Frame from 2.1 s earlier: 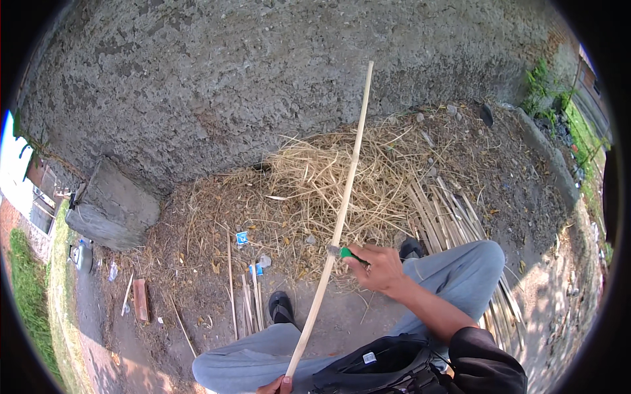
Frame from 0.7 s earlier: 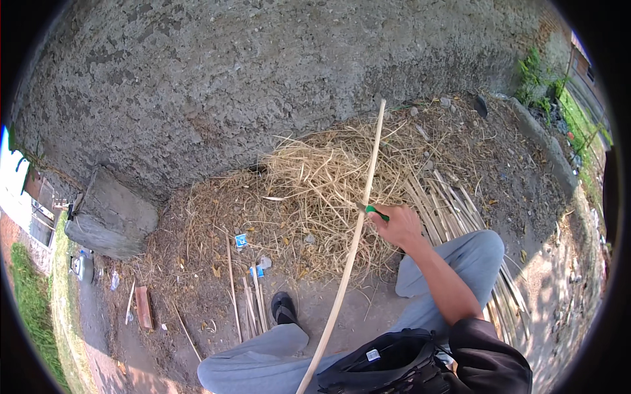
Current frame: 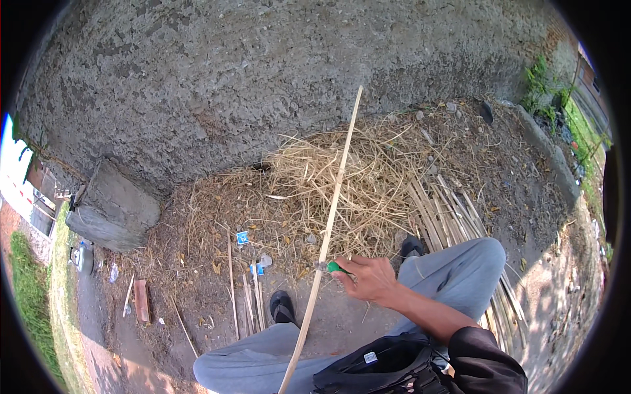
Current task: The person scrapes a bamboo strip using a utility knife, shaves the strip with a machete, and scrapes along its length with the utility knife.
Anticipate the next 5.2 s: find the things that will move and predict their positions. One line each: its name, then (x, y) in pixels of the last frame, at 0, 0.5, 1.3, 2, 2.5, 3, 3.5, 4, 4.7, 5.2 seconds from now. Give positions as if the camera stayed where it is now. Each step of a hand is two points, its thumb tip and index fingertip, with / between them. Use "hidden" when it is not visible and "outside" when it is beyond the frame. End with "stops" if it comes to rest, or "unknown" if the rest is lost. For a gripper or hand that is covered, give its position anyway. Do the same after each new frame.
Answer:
long bamboo strip: (322, 256) (343, 262) (344, 259) (343, 258) (338, 247) (328, 253) (329, 251) (329, 259) (324, 262) (309, 266)
green utility knife: (334, 267) (363, 223) (363, 216) (363, 212) (361, 211) (353, 226) (350, 231) (338, 262) (342, 252) (325, 250)
left hand: outside outside outside outside outside outside (321, 311)/(303, 292) (319, 300)/(327, 305) (319, 300)/(324, 310) (312, 293)/(317, 305)
right hand: (343, 267)/(345, 255) (362, 230)/(366, 221) (364, 221)/(368, 215) (364, 216)/(367, 208) (359, 216)/(361, 209) (343, 230)/(348, 234) (339, 240)/(345, 234) (341, 267)/(344, 257) (356, 262)/(356, 257) (345, 244)/(348, 242)

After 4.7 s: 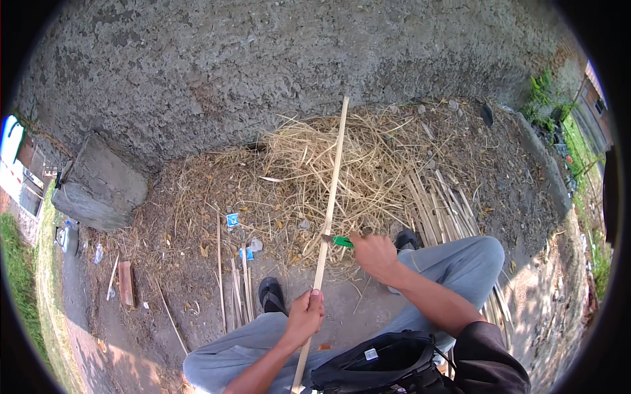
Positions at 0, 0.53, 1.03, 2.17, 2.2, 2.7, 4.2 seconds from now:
long bamboo strip: (323, 251) (309, 254) (323, 249) (320, 252) (319, 249) (315, 247) (305, 251)
green utility knife: (342, 241) (324, 238) (356, 196) (337, 223) (336, 223) (333, 221) (511, 205)
left hand: (317, 291)/(322, 302) (310, 284)/(316, 296) (316, 292)/(319, 304) (314, 290)/(318, 301) (314, 290)/(318, 301) (312, 288)/(317, 299) (299, 302)/(302, 312)
right hand: (357, 252)/(356, 247) (346, 233)/(348, 231) (375, 206)/(375, 202) (359, 228)/(359, 225) (358, 229)/(358, 226) (350, 226)/(354, 225) (501, 214)/(508, 208)

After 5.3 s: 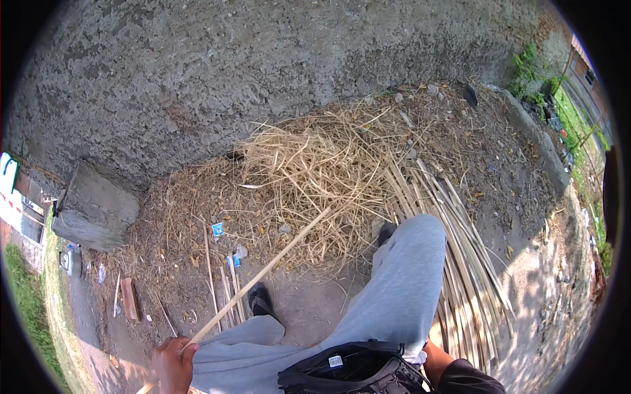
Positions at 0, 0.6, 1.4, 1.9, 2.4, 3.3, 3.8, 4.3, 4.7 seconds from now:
long bamboo strip: (232, 304) (238, 318) (238, 314) (193, 351) (141, 303) (129, 312) (115, 241) (126, 205) (129, 227)
wooden-handled machete: hidden hidden hidden (543, 258) (523, 252) (457, 235) (340, 262) (342, 276) (296, 268)
left hand: (191, 350)/(187, 344) (195, 355)/(192, 349) (199, 348)/(194, 345) (187, 363)/(177, 356) (191, 323)/(189, 319) (178, 315)/(178, 293) (153, 249)/(181, 262) (173, 217)/(193, 243) (174, 229)/(190, 258)
right hand: (389, 331)/(391, 329) (407, 322)/(409, 322) (430, 314)/(430, 316) (588, 260)/(589, 245) (562, 250)/(567, 226) (452, 227)/(460, 206) (328, 242)/(321, 252) (332, 271)/(332, 277) (303, 275)/(303, 279)

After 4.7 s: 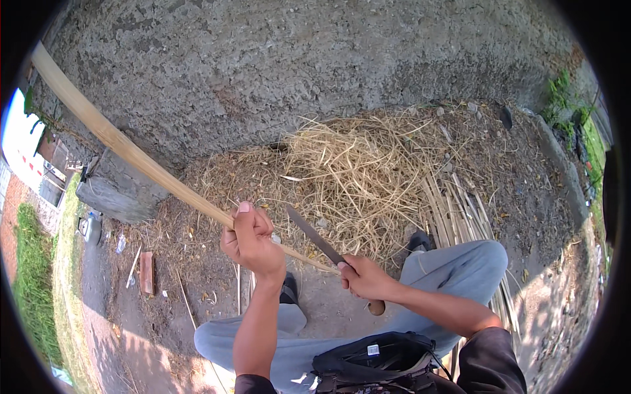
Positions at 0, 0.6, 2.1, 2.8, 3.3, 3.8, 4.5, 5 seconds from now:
long bamboo strip: (190, 197) (198, 214) (209, 233) (206, 240) (195, 256) (185, 273) (176, 274) (175, 272)
wooden-handled machete: (337, 259) (314, 259) (306, 265) (318, 275) (324, 280) (306, 284) (316, 289) (352, 289)
left hand: (240, 204)/(251, 234) (241, 211)/(252, 239) (258, 229)/(257, 251) (242, 230)/(245, 254) (224, 244)/(229, 267) (204, 257)/(213, 276) (184, 259)/(203, 282) (185, 255)/(204, 281)
right hand: (344, 266)/(342, 270) (319, 271)/(318, 273) (317, 279)/(317, 280) (321, 286)/(322, 282) (321, 292)/(323, 289) (321, 294)/(323, 291) (328, 300)/(329, 295) (350, 298)/(350, 294)

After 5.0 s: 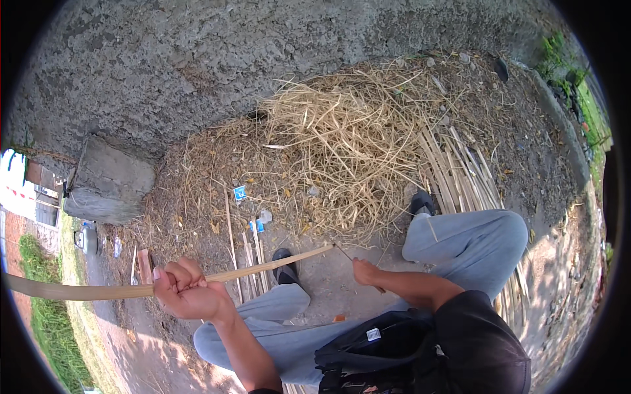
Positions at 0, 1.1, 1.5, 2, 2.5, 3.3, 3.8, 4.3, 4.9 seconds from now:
long bamboo strip: (146, 291) (148, 295) (148, 295) (151, 284) (166, 284) (171, 276) (164, 277) (162, 283) (159, 280)
wooden-handled machete: (353, 261) (365, 260) (362, 257) (299, 267) (304, 258) (304, 251) (312, 261) (317, 263) (331, 263)
left hand: (152, 270)/(180, 294) (151, 274)/(178, 298) (148, 293)/(177, 302) (165, 293)/(198, 283) (174, 289)/(211, 274) (180, 286)/(217, 267) (169, 287)/(203, 275) (170, 295)/(206, 281) (159, 292)/(195, 283)
right hand: (352, 272)/(351, 266) (366, 268)/(366, 264) (364, 269)/(365, 266) (307, 272)/(311, 277) (311, 269)/(321, 273) (310, 265)/(319, 271) (317, 270)/(320, 272) (317, 274)/(324, 275) (327, 276)/(331, 278)

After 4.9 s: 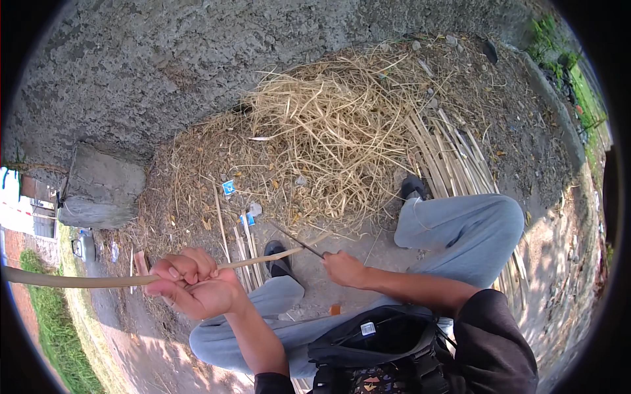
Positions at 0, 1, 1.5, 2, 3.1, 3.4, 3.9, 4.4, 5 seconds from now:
long bamboo strip: (143, 281) (133, 276) (135, 287) (135, 283) (130, 285) (132, 293) (130, 290) (133, 291) (135, 356)
wooden-handled machete: (319, 254) (317, 257) (343, 250) (341, 253) (357, 248) (352, 247) (343, 253) (364, 246) (360, 241)
left hand: (143, 292)/(176, 282) (130, 285)/(160, 277) (134, 290)/(164, 284) (135, 291)/(166, 284) (127, 290)/(130, 266) (129, 296)/(132, 269) (127, 290)/(134, 268) (129, 294)/(132, 266) (111, 364)/(134, 359)
right hand: (315, 268)/(321, 269) (323, 261)/(327, 261) (340, 256)/(345, 255) (344, 262)/(347, 260) (353, 257)/(358, 255) (350, 254)/(353, 253) (351, 257)/(354, 256) (361, 251)/(365, 250) (361, 249)/(362, 248)

